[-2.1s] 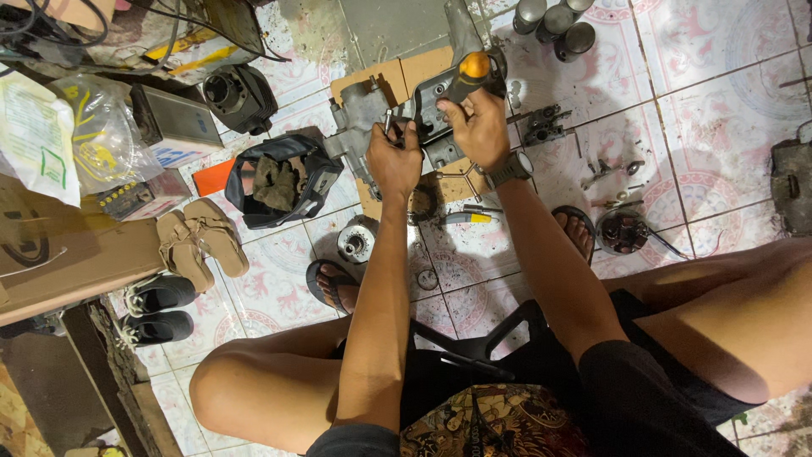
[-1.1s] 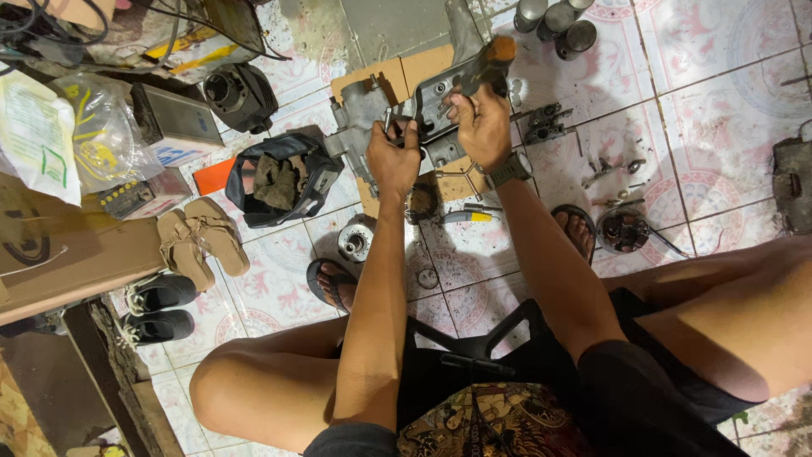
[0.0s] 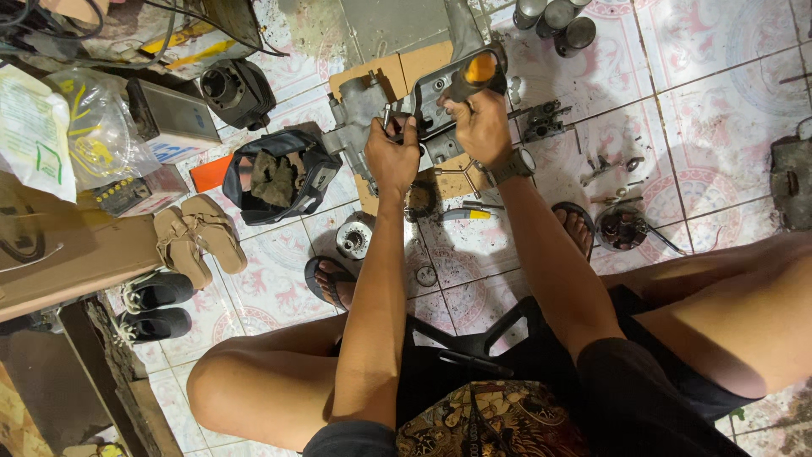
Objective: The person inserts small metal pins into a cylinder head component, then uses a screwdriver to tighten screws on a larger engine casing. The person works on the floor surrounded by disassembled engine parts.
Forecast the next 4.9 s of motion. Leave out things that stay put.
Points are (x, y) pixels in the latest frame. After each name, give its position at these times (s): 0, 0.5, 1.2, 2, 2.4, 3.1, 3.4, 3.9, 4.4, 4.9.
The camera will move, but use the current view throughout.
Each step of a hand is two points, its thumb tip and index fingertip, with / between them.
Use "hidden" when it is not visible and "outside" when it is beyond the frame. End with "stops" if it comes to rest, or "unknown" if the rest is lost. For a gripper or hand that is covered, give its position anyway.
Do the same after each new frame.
screwdriver with orange and black handle: (472, 76) (474, 75) (475, 80) (476, 108) (478, 103) (484, 95) (477, 93) (482, 93) (487, 85) (483, 75)

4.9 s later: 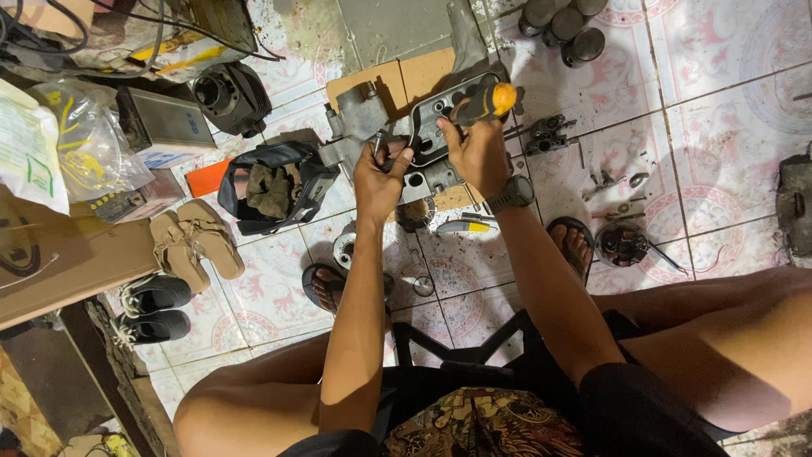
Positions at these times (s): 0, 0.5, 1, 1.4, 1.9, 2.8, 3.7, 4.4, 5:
screwdriver with orange and black handle: (485, 104) (482, 113) (473, 108) (479, 112) (458, 111) (488, 113) (466, 137) (458, 125) (463, 127)
left hand: (415, 145)/(390, 160) (414, 143)/(390, 159) (416, 143)/(391, 159) (508, 141)/(452, 91) (462, 135)/(428, 115) (412, 151)/(394, 150) (409, 150)/(391, 160) (409, 150)/(391, 160) (411, 151)/(390, 168)
right hand: (439, 124)/(450, 125) (440, 127)/(448, 130) (432, 124)/(448, 123) (445, 132)/(453, 122) (449, 132)/(457, 106) (461, 119)/(515, 84) (470, 137)/(460, 133) (449, 147)/(453, 133) (448, 143)/(463, 143)

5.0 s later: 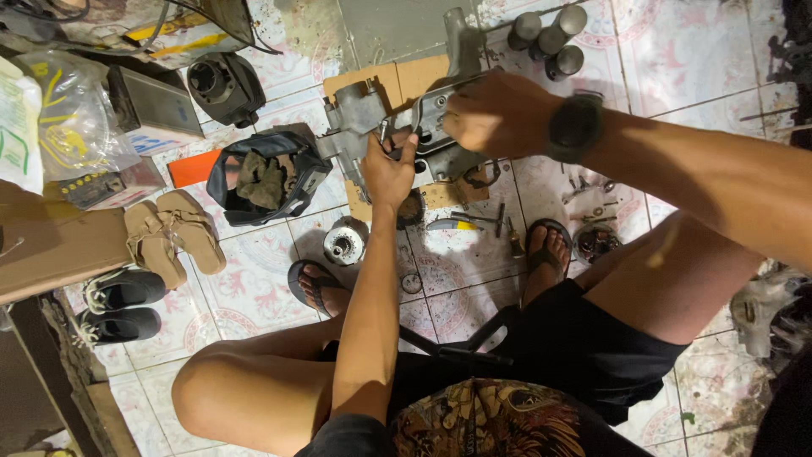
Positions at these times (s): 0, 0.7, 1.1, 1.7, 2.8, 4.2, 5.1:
screwdriver with orange and black handle: (471, 107) (476, 109) (576, 187) (542, 194) (504, 220) (467, 275) (467, 275)
small metal pin: (383, 129) (378, 132) (379, 134) (376, 133) (370, 129) (452, 126) (417, 138)
left hand: (413, 136)/(391, 153) (404, 134)/(394, 146) (403, 130)/(391, 147) (391, 135)/(385, 152) (372, 139)/(381, 150) (410, 147)/(398, 128) (381, 161)/(389, 146)
right hand: (454, 124)/(468, 125) (474, 118)/(478, 114) (569, 184)/(575, 169) (558, 193)/(557, 179) (502, 223)/(504, 217) (450, 135)/(448, 123) (416, 144)/(409, 142)

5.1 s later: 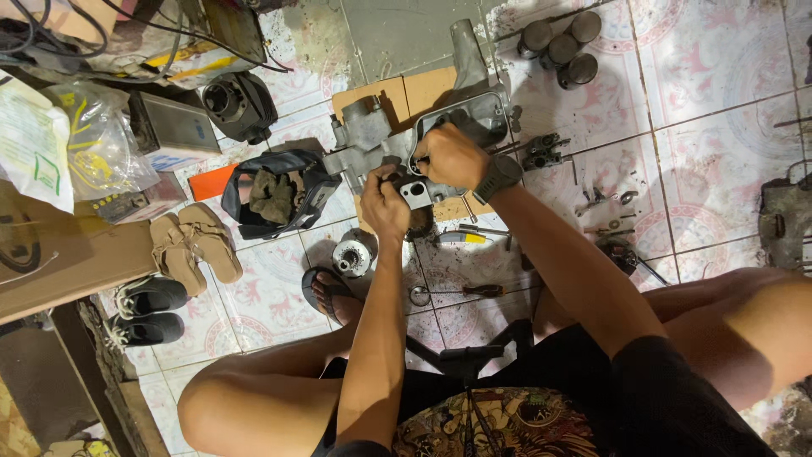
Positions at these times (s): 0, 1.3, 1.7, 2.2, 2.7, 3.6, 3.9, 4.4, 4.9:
left hand: (384, 184)/(394, 168) (410, 162)/(410, 169) stops
right hand: (421, 164)/(415, 162) (421, 165)/(425, 163) (424, 160)/(435, 168) (420, 169)/(420, 161) (419, 170)/(418, 162) (421, 171)/(420, 160) (421, 168)/(423, 165) (419, 159)/(433, 166) (422, 168)/(424, 162)

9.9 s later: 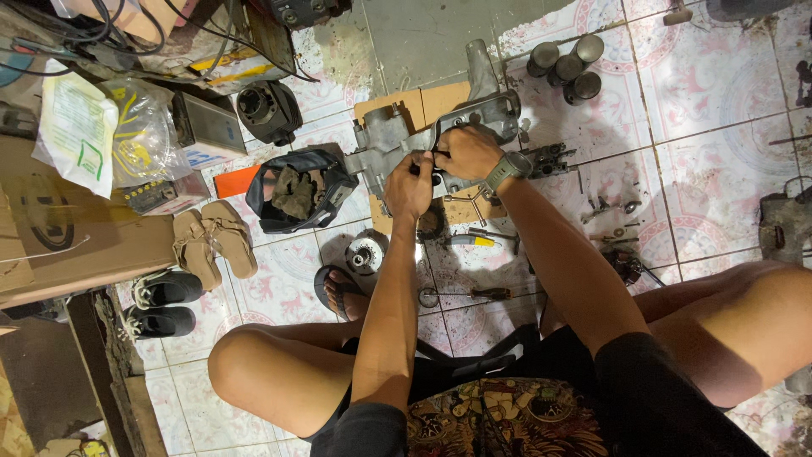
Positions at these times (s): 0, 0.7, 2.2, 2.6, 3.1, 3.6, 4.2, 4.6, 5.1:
dark metal rocker arm assembly: (548, 160) (548, 160) (553, 160) (550, 161) (553, 160) (569, 137) (470, 135) (463, 135) (458, 136)
right hand: (435, 158)/(442, 156) (439, 160)/(439, 161) (548, 180)/(575, 166) (544, 174)/(562, 165) (563, 181)/(570, 168) (582, 158)/(581, 156) (475, 157)/(477, 147) (467, 154)/(470, 149) (470, 154)/(467, 143)

